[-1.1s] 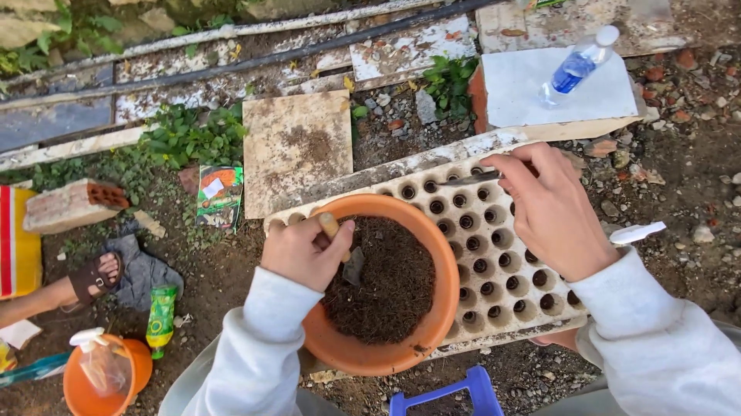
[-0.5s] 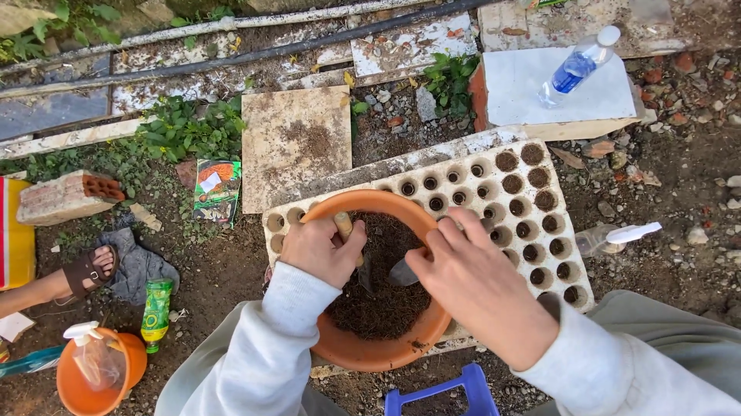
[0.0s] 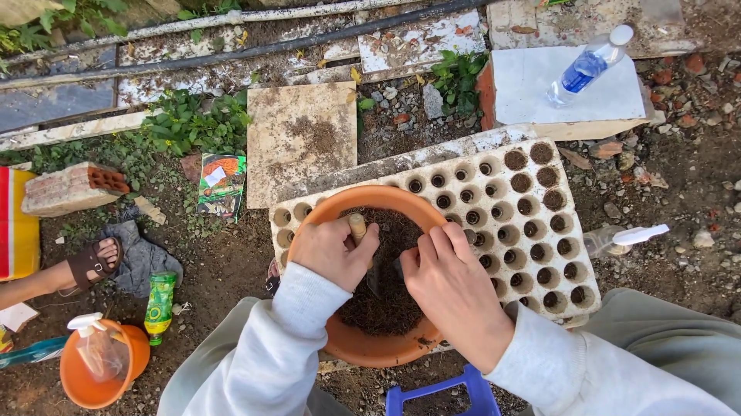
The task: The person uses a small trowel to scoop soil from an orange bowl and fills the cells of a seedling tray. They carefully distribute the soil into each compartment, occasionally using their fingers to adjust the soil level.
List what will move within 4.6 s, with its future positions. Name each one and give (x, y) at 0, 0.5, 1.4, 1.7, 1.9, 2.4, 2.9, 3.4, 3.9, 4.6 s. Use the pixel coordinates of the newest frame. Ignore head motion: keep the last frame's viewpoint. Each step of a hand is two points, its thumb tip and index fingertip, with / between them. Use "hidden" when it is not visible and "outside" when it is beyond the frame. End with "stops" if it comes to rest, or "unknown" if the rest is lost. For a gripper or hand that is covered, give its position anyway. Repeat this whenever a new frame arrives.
small wooden-handled spade with a wide blade: (366, 253) (341, 252) (339, 249) (348, 250) (354, 254) (309, 226) (325, 227) (331, 224) stops
small wooden-handled trowel with a narrow blade: (419, 261) (427, 240) (414, 237) (404, 255) (409, 255) (424, 236) (562, 193) (596, 201) (597, 196) (595, 211)
left hand: (373, 227)/(351, 254) (343, 213)/(340, 251) (339, 213)/(327, 251) (352, 219)/(339, 254) (352, 215)/(341, 252) (293, 194)/(299, 236) (325, 202)/(303, 241) (328, 200)/(306, 238) (329, 198)/(311, 232) (329, 202)/(310, 232)
right hand: (427, 262)/(425, 265) (445, 244)/(436, 245) (429, 251)/(414, 240) (413, 260)/(406, 257) (415, 263)/(405, 260) (441, 240)/(426, 240) (570, 184)/(554, 188) (604, 199)/(590, 200) (615, 209)/(599, 190) (626, 219)/(599, 211)

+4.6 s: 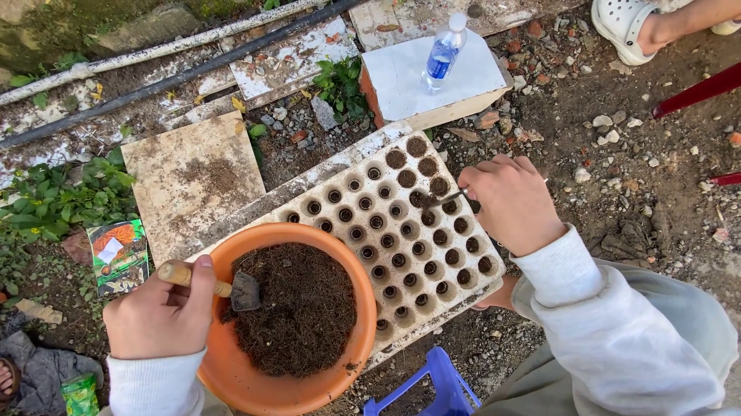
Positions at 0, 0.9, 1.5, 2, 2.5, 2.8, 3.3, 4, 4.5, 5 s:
small wooden-handled spade with a wide blade: (217, 287) (217, 288) (209, 286) (238, 316) (260, 312) (225, 318) (205, 309) (237, 296) stops
small wooden-handled trowel with a narrow blade: (465, 192) (475, 185) (451, 189) (343, 288) (327, 303) (325, 292) (338, 268) (469, 192) (470, 191) (451, 172)
left hand: (202, 263)/(192, 300) (204, 263)/(195, 301) (195, 263)/(183, 302) (232, 281)/(225, 318) (259, 280)/(244, 318) (210, 281)/(218, 323) (177, 278)/(187, 315) (235, 275)/(206, 314) (234, 274)/(208, 315) (234, 276)/(203, 321)
right hand: (491, 192)/(468, 190) (511, 181)/(477, 181) (474, 196)/(455, 191) (363, 325)/(331, 283) (321, 312)/(322, 321) (347, 300)/(325, 290) (336, 261)/(340, 266) (479, 187)/(473, 198) (475, 186)/(485, 203) (456, 190)/(449, 171)

